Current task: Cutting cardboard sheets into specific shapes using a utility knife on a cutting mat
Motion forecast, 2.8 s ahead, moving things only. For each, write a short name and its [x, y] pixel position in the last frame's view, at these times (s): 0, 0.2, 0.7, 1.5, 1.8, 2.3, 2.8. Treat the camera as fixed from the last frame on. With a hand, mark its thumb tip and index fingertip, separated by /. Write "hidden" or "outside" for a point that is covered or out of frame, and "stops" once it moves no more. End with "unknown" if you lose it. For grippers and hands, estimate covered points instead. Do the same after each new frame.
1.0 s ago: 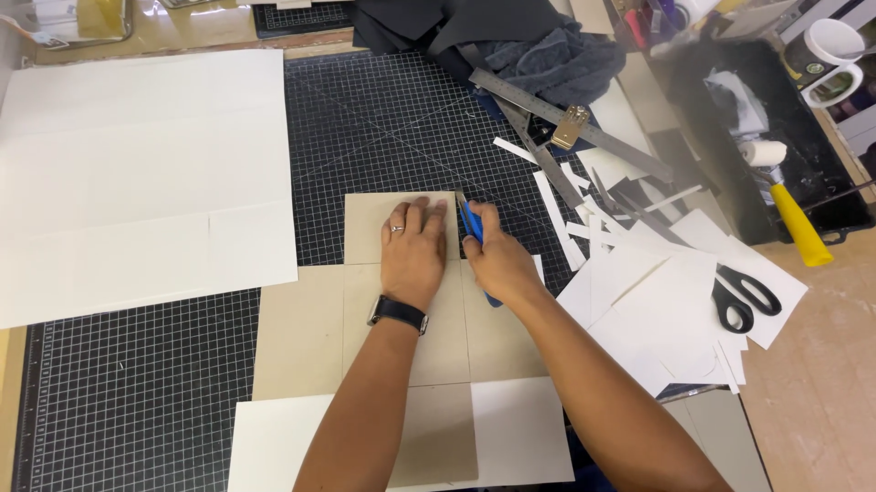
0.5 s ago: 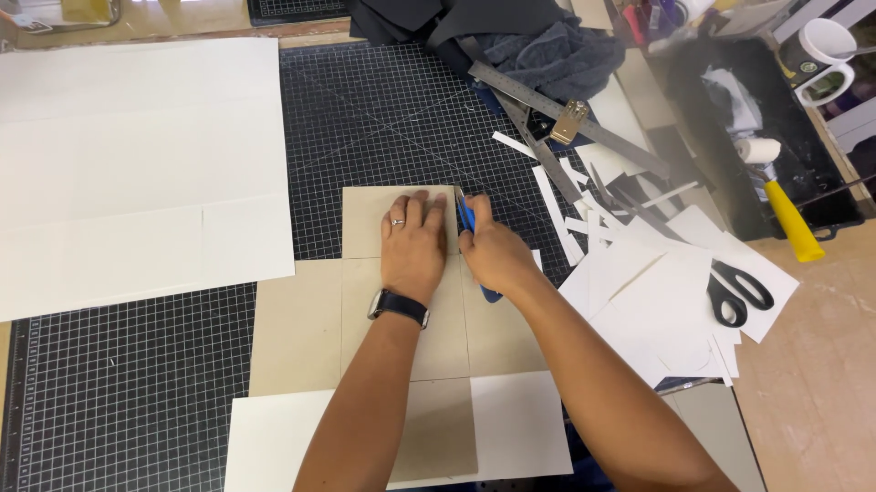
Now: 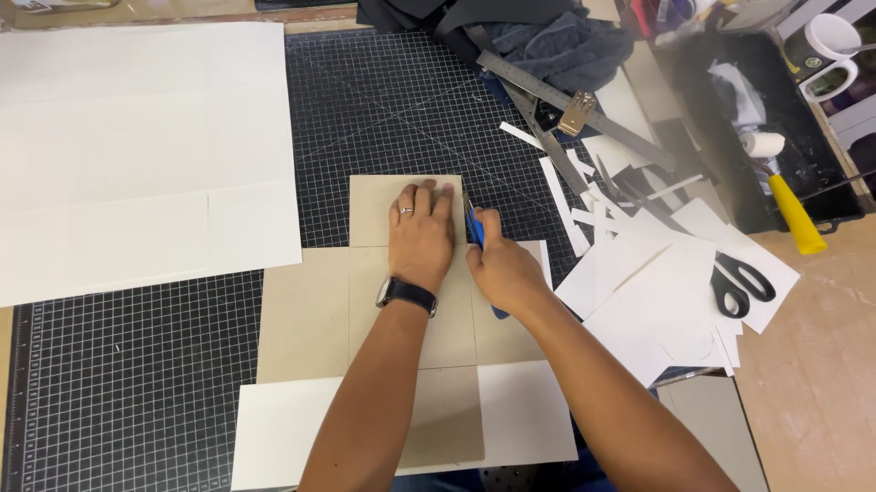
blue utility knife: [478, 236] [490, 237] [480, 217] [478, 220] [479, 230] [485, 220] [484, 218]
right hand: [477, 247]/[478, 221] [482, 242]/[484, 215] [474, 225]/[477, 200] [477, 233]/[478, 205] [478, 240]/[478, 215] [481, 230]/[482, 203] [477, 228]/[480, 200]

